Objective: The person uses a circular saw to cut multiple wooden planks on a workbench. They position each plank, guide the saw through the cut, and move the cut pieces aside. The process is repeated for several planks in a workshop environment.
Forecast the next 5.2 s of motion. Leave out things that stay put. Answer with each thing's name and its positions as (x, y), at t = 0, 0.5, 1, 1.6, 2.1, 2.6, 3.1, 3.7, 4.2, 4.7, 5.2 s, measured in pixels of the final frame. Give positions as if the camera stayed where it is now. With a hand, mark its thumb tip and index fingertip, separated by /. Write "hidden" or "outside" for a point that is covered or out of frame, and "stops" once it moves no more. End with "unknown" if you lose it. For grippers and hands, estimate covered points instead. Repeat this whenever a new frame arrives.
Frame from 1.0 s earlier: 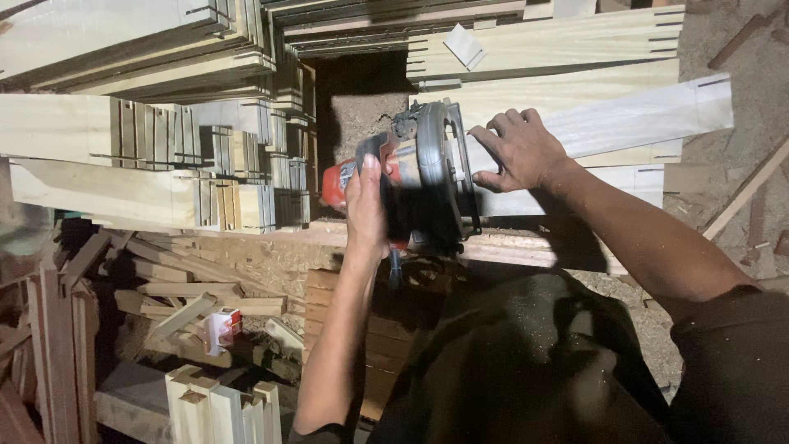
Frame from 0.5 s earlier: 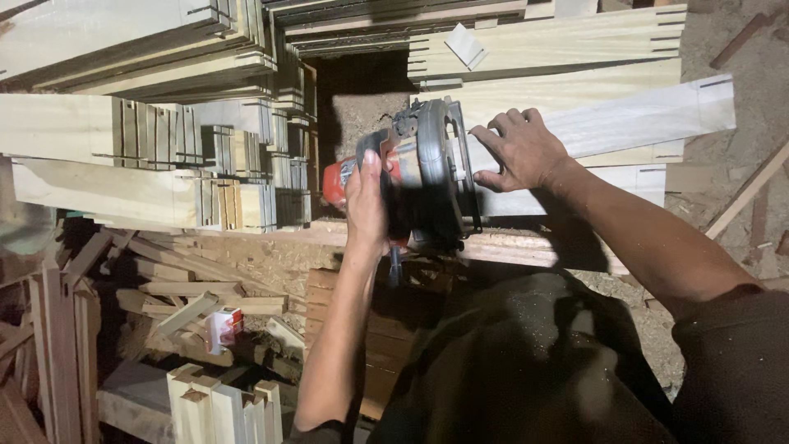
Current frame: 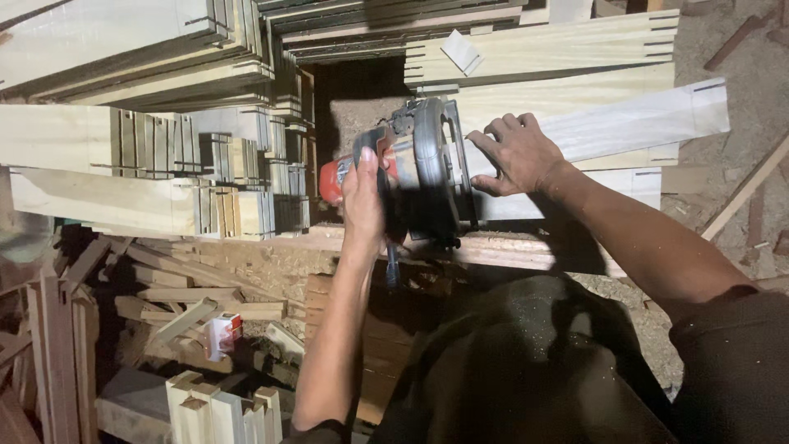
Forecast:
red and grey circular saw: (406, 171) (404, 163) (392, 146) (344, 240) (340, 252) (341, 267) (387, 246) (414, 233) (416, 232) (416, 228) (414, 224)
pale wooden plank with grey streak: (590, 131) (589, 132) (586, 137) (568, 133) (585, 136) (587, 116) (569, 149) (576, 143) stops
left hand: (365, 151)/(387, 165) (358, 141)/(381, 161) (343, 121)/(370, 138) (286, 238)/(321, 228) (289, 254)/(320, 238) (293, 268)/(327, 241) (354, 244)/(373, 237) (376, 232)/(401, 228) (377, 231)/(403, 231) (377, 227)/(401, 220) (375, 219)/(397, 228)
right hand: (474, 182)/(475, 133) (473, 183)/(475, 135) (474, 184)/(475, 135) (461, 181)/(448, 157) (529, 170)/(527, 126) (515, 144)/(537, 96) (469, 197)/(468, 144) (472, 192)/(476, 142) stops

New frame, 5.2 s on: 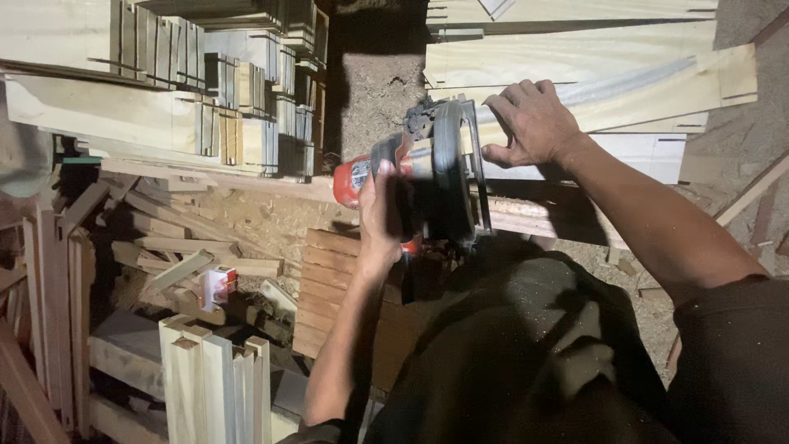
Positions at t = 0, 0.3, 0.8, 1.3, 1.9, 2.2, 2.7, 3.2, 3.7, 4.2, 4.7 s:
red and grey circular saw: (422, 173) (421, 169) (422, 161) (422, 152) (420, 142) (420, 139) (417, 130) (397, 115) (351, 203) (342, 228) (351, 227)
pale wooden plank with grey streak: (600, 105) (600, 105) (603, 104) (602, 104) (601, 105) (602, 107) (602, 110) (597, 114) (603, 112) (584, 150) (587, 163)
left hand: (381, 164)/(403, 177) (381, 158)/(406, 161) (380, 151)/(410, 139) (380, 140)/(405, 157) (378, 127)/(405, 120) (376, 124)/(401, 113) (373, 105)/(396, 115) (351, 84)/(380, 104) (302, 195)/(333, 172) (293, 220)/(333, 201) (300, 215)/(338, 188)
right hand: (483, 158)/(494, 106) (484, 155)/(493, 105) (485, 154)/(493, 105) (486, 154)/(494, 107) (489, 157)/(492, 107) (491, 156)/(492, 107) (493, 158)/(493, 108) (490, 152)/(490, 108) (489, 158)/(478, 130) (575, 192)/(587, 118) (583, 210)/(603, 135)

